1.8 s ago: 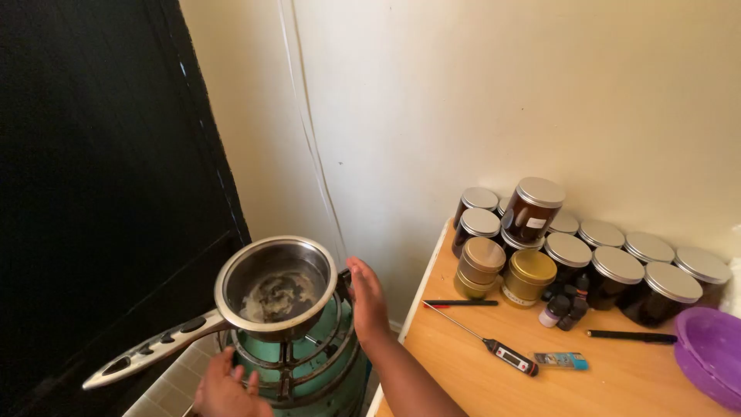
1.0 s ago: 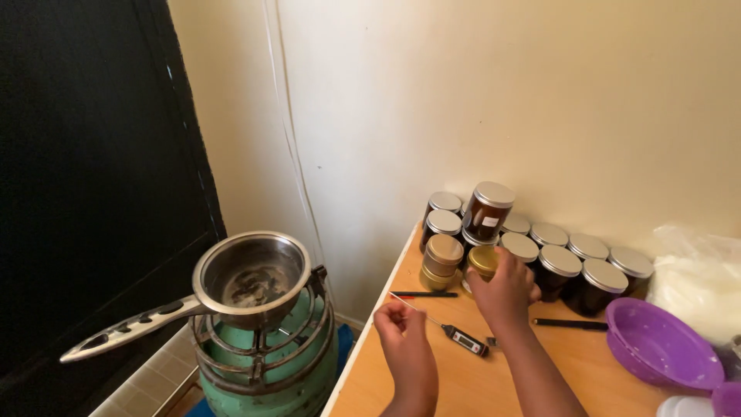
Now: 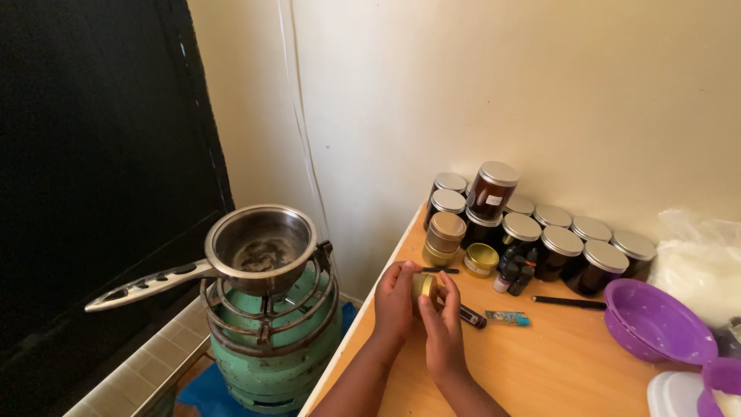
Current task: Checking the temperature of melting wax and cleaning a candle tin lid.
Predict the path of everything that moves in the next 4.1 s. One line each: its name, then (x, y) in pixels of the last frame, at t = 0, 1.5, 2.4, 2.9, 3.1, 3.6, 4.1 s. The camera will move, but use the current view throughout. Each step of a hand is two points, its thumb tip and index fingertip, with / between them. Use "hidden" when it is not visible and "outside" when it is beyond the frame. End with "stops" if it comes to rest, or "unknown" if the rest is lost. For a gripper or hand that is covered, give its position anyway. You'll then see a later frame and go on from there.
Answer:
small gold candle tin: (418, 287) (396, 280) (376, 281) (369, 275) stops
gold tin lid: (430, 288) (430, 301) (424, 299) (410, 314) stops
left hand: (410, 263)/(421, 274) (377, 255)/(395, 258) (354, 253)/(380, 255) (345, 251)/(370, 251) stops
right hand: (428, 298)/(439, 275) (459, 290)/(437, 275) (412, 297)/(433, 277) (392, 322)/(417, 278) (396, 325)/(417, 281) (394, 324)/(415, 281) (401, 320)/(419, 279)

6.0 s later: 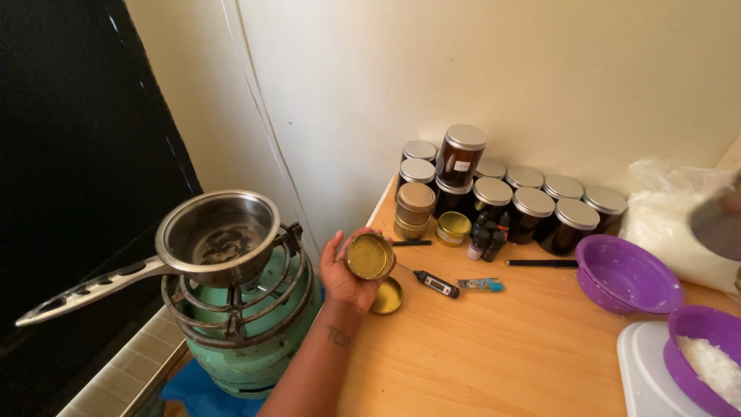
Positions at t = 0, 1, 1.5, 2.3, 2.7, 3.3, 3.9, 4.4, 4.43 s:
small gold candle tin: (369, 256) (407, 267) (412, 277) (426, 271) (429, 274) (439, 276) stops
flat wooden stirring stick: hidden (473, 277) (498, 296) (561, 308) (510, 327) (507, 340) (506, 341) (498, 352) (494, 352)
left hand: (341, 233)/(368, 230) (384, 238)/(419, 240) (393, 244)/(428, 251) (402, 244)/(436, 241) (407, 245)/(443, 245) (415, 246)/(455, 248) stops

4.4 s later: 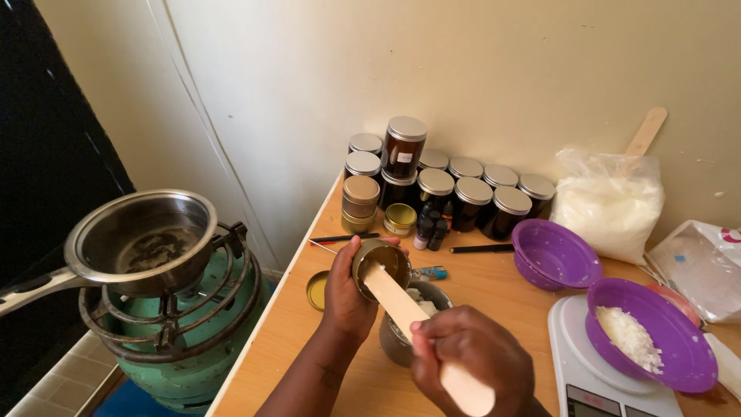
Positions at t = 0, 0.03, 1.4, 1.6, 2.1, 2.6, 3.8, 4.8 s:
small gold candle tin: (381, 270) (381, 270) (385, 272) (385, 271) (390, 275) (393, 278) (393, 281) (369, 264)
flat wooden stirring stick: (426, 337) (422, 337) (454, 318) (451, 323) (465, 318) (461, 308) (469, 315) (488, 318)
left hand: (357, 239)/(396, 242) (356, 239)/(396, 242) (359, 240)/(400, 243) (360, 240)/(400, 242) (366, 242)/(404, 245) (371, 244)/(408, 248) (371, 245)/(410, 250) (343, 237)/(385, 232)
right hand: (414, 333)/(428, 356) (408, 338)/(424, 357) (449, 303)/(443, 322) (449, 308)/(445, 330) (467, 295)/(461, 325) (460, 285)/(462, 323) (463, 293)/(462, 327) (491, 315)/(496, 313)

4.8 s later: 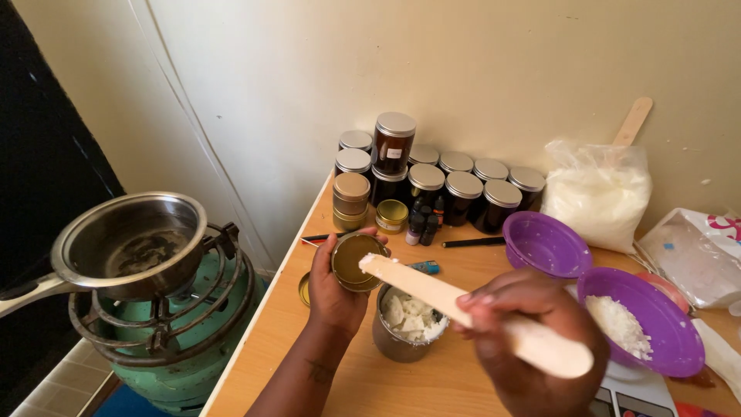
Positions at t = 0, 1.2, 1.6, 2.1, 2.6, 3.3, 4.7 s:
small gold candle tin: (359, 262) (370, 262) (375, 265) (372, 260) (376, 268) (380, 269) (371, 258)
flat wooden stirring stick: (472, 313) (384, 313) (402, 330) (492, 312) (447, 300) (483, 298) (393, 317)
left hand: (332, 236)/(374, 230) (337, 236)/(376, 234) (341, 238)/(380, 235) (342, 238)/(372, 232) (351, 240)/(384, 236) (356, 242)/(385, 237) (339, 230)/(357, 237)
right hand: (475, 309)/(480, 307) (393, 342)/(360, 324) (382, 338)/(382, 314) (489, 307)/(479, 297) (433, 295)/(431, 292) (479, 278)/(468, 291) (390, 348)/(376, 342)

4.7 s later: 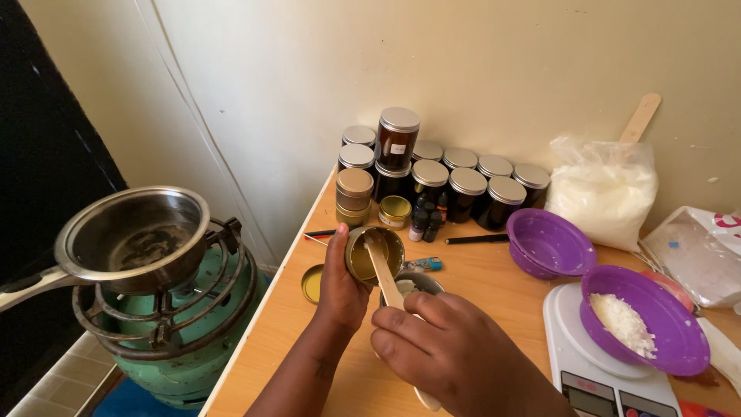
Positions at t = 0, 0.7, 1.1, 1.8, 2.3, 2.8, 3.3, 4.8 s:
small gold candle tin: (374, 254) (368, 248) (374, 253) (365, 248) (375, 252) (388, 261) (378, 256) (372, 254)
metal pitcher of wax flakes: (413, 294) (413, 294) (413, 294) (413, 294) (413, 294) (413, 294) (413, 294) (471, 264)
flat wooden stirring stick: (397, 313) (388, 315) (395, 315) (396, 313) hidden (490, 296) (459, 280) (540, 243)
left hand: (343, 225)/(360, 233) (338, 225)/(357, 225) (343, 226)/(362, 233) (330, 228)/(347, 229) (348, 230)/(369, 245) (372, 241)/(389, 237) (357, 235)/(379, 238) (345, 234)/(349, 261)
right hand: (394, 343)/(380, 338) (382, 346)/(371, 358) (391, 334)/(372, 340) (399, 340)/(378, 340) (539, 254)/(516, 257) (497, 263)/(479, 262) (466, 251)/(455, 255) (450, 286)/(481, 192)

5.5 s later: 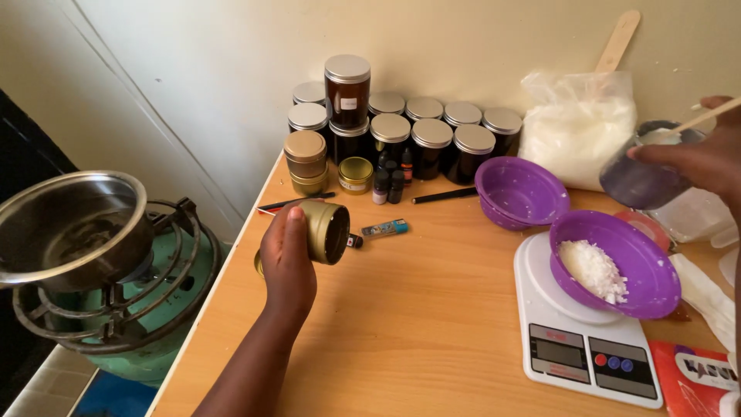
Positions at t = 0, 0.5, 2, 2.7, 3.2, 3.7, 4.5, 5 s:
small gold candle tin: (324, 232) (324, 233) (322, 227) (282, 211) (176, 225) (87, 217) (71, 221) (60, 228)
gold tin lid: (258, 263) (258, 263) (258, 263) (258, 263) (258, 263) (258, 263) (258, 263) (277, 265)
metal pitcher of wax flakes: (648, 168) (619, 199) (586, 194) (586, 194) (586, 194) hidden hidden hidden
flat wooden stirring stick: (704, 117) (679, 153) (614, 164) (614, 164) hidden hidden hidden hidden
left hand: (295, 210)/(317, 228) (295, 213)/(321, 224) (284, 207)/(295, 220) (256, 192)/(294, 179) (197, 269)/(164, 201) (117, 243)/(67, 202) (75, 225)/(35, 198) (222, 258)/(223, 250)
right hand: (632, 150)/(707, 102) (604, 188)/(652, 155) unknown

